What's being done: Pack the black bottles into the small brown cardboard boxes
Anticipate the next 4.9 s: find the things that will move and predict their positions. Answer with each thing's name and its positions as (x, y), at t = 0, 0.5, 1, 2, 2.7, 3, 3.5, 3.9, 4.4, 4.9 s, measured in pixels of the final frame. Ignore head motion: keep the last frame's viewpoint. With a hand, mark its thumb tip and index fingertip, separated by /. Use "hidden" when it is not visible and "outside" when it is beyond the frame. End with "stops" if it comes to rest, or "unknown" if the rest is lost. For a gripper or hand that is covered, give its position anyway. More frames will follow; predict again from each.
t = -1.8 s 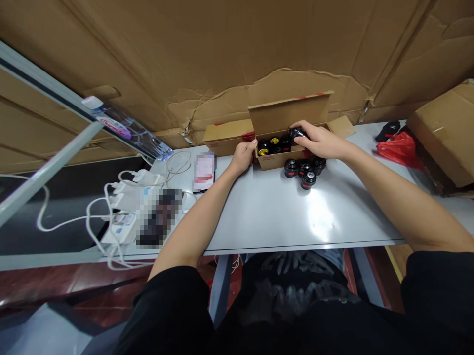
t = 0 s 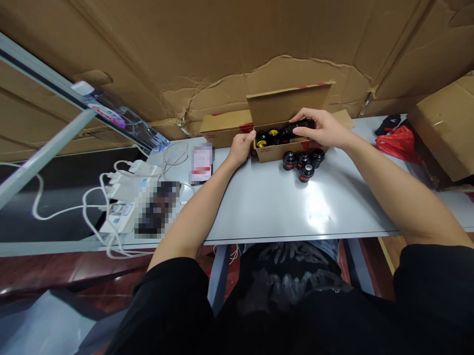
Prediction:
black bottle with yellow base: (304, 126) (305, 124) (301, 129) (291, 136) (287, 140) stops
left hand: (256, 127)/(251, 150) (256, 123)/(252, 148) (253, 127)/(251, 148) (255, 125)/(254, 146) (254, 127)/(252, 148) (255, 125)/(254, 145) (255, 125)/(254, 145) (256, 121)/(244, 141) (287, 159)/(289, 149) (286, 158)/(284, 153)
right hand: (289, 133)/(290, 127) (284, 131)/(289, 128) (283, 137)/(292, 131) (286, 141)/(287, 137) (289, 137)/(285, 137) (294, 137)/(291, 134) (293, 136)/(291, 133) (293, 133)/(289, 132) (293, 128)/(291, 129) (295, 121)/(297, 127)

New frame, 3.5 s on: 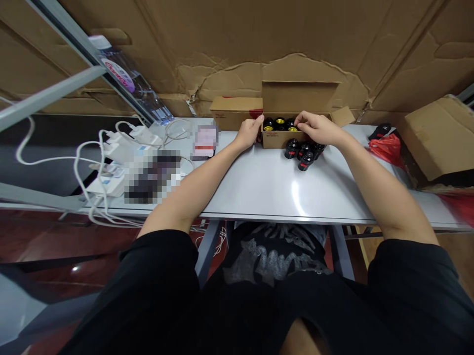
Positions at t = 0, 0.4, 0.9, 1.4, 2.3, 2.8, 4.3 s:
black bottle with yellow base: (292, 148) (292, 148) (291, 149) (287, 148) (304, 103) (308, 109) (303, 109)
left hand: (263, 112)/(257, 134) (265, 109)/(249, 127) (288, 149)/(291, 140) (287, 148)/(286, 143) (269, 102)/(261, 111) (269, 114)/(258, 115) (265, 112)/(257, 129)
right hand: (296, 128)/(294, 127) (297, 126)/(293, 126) (297, 120)/(295, 122) (301, 113)/(302, 120) (308, 102)/(293, 100) (299, 115)/(301, 110) (302, 113)/(298, 112)

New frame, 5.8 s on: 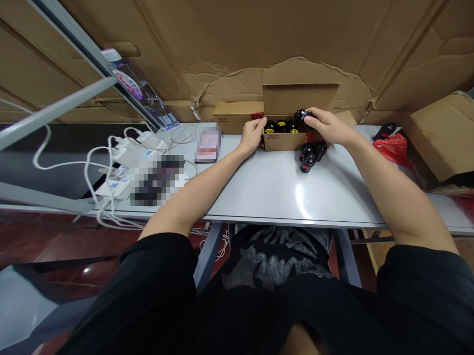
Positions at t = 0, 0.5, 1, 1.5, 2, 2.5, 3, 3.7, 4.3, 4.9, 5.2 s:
black bottle with yellow base: (302, 117) (303, 118) (307, 123) (303, 127) (302, 127) (305, 131) hidden hidden hidden hidden hidden
black bottle with yellow base: (307, 163) (307, 163) (307, 163) (307, 163) (307, 163) (299, 168) (290, 148) (314, 108) stops
right hand: (301, 119)/(299, 121) (300, 125)/(300, 116) (301, 133)/(301, 118) (302, 129)/(299, 131) (298, 123)/(297, 125) (297, 173)/(296, 166) (286, 150)/(283, 153) (304, 119)/(308, 107) stops

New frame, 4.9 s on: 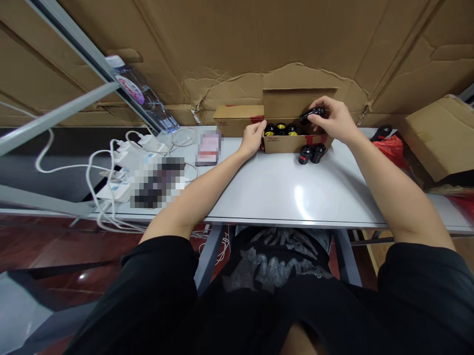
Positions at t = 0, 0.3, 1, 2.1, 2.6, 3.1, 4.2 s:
black bottle with yellow base: (313, 113) (313, 114) (312, 114) (310, 120) (308, 124) (315, 111) (303, 127)
right hand: (301, 121)/(306, 111) (302, 122)/(308, 112) (304, 120)/(307, 113) (301, 124)/(305, 115) (302, 127)/(305, 119) (307, 121)/(313, 103) (307, 128)/(302, 125)

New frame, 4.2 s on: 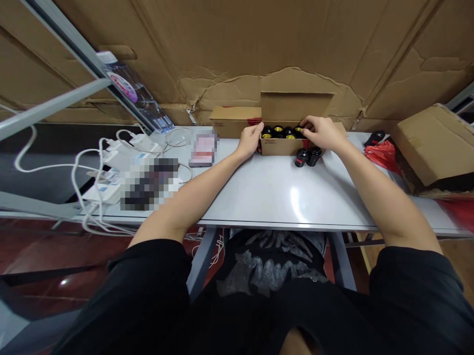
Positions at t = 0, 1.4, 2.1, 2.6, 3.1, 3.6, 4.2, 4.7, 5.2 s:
black bottle with yellow base: (301, 158) (301, 158) (285, 166) (283, 156) (324, 114) (315, 120) (319, 117) (314, 121) (314, 121)
right hand: (304, 131)/(299, 128) (300, 130)/(299, 129) (287, 168)/(281, 165) (282, 162)/(275, 153) (312, 120)/(319, 113) (308, 130)/(315, 117) (310, 121)/(318, 116) (305, 129)/(314, 117) (306, 126)/(313, 118)

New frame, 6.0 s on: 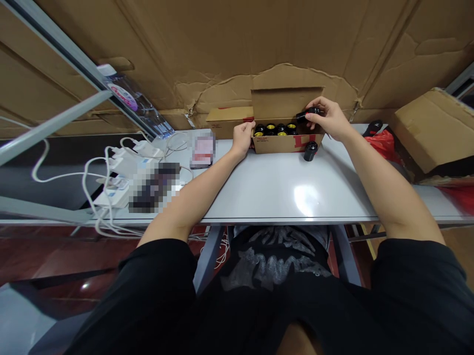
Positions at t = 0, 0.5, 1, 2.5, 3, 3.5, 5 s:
black bottle with yellow base: (310, 113) (310, 116) (310, 114) (306, 123) (304, 125) (302, 128) (302, 128)
black bottle with yellow base: (310, 151) (310, 151) (310, 151) (310, 151) (310, 151) (308, 155) (313, 120)
right hand: (301, 121)/(308, 110) (301, 127)/(308, 112) (300, 121)/(306, 112) (297, 134)/(303, 124) (294, 132)/(302, 124) (302, 159)/(304, 149) (304, 125)/(317, 117)

